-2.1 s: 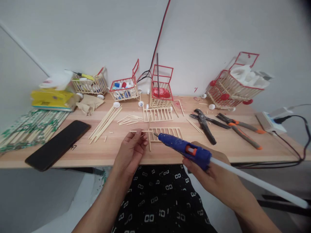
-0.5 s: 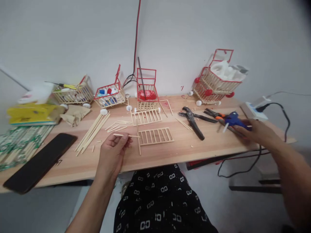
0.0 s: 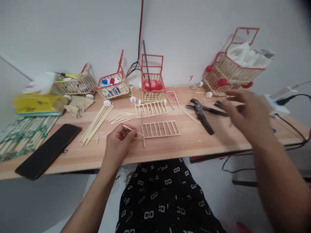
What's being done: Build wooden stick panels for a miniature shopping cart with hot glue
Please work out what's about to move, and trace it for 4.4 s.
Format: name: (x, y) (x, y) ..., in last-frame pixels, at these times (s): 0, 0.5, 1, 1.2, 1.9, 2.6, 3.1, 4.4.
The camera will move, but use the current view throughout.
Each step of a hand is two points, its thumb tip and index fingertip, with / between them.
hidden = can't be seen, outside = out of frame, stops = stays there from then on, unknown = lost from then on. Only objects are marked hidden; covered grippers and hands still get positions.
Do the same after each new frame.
short wooden stick: (133, 131) (136, 130) (140, 129) stops
left hand: (137, 130)/(136, 131) (139, 131)/(141, 127) (143, 130)/(148, 123) (143, 131)/(150, 123) (144, 132)/(151, 122) (144, 131)/(148, 134) (142, 132)/(147, 130) (125, 127)/(129, 125)
right hand: (224, 103)/(226, 93) (166, 105)/(162, 102) (169, 106)/(165, 105) (169, 107)/(165, 106) (169, 106)/(165, 106) (144, 131)/(143, 128) (143, 131)/(144, 130) (143, 132)/(146, 133)

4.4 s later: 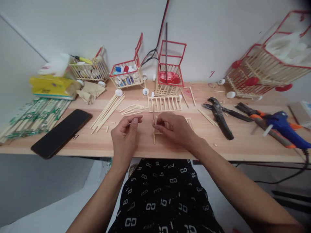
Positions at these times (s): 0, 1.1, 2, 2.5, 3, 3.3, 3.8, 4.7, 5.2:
left hand: (137, 119)/(141, 117) (148, 124)/(151, 120) (155, 123)/(157, 124) stops
right hand: (154, 126)/(158, 128) (153, 127)/(156, 129) (155, 127)/(158, 129) (177, 107)/(172, 111) (168, 114)/(167, 118) stops

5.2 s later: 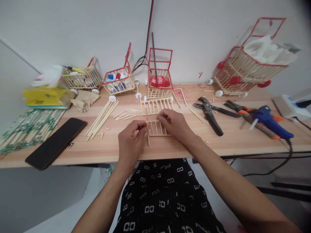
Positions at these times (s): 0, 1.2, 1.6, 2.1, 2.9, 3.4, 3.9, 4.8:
left hand: (146, 127)/(148, 127) (146, 127)/(148, 127) (145, 128)/(148, 127) (146, 127)/(148, 127) (146, 127)/(149, 127) (146, 128)/(149, 126) (146, 127)/(149, 127) (141, 137)/(144, 135)
right hand: (160, 118)/(160, 120) (160, 118)/(160, 120) (160, 118)/(160, 121) (160, 116)/(159, 119) (153, 125)/(144, 118) (153, 127)/(142, 119) (153, 127)/(142, 120) (149, 125)/(149, 124)

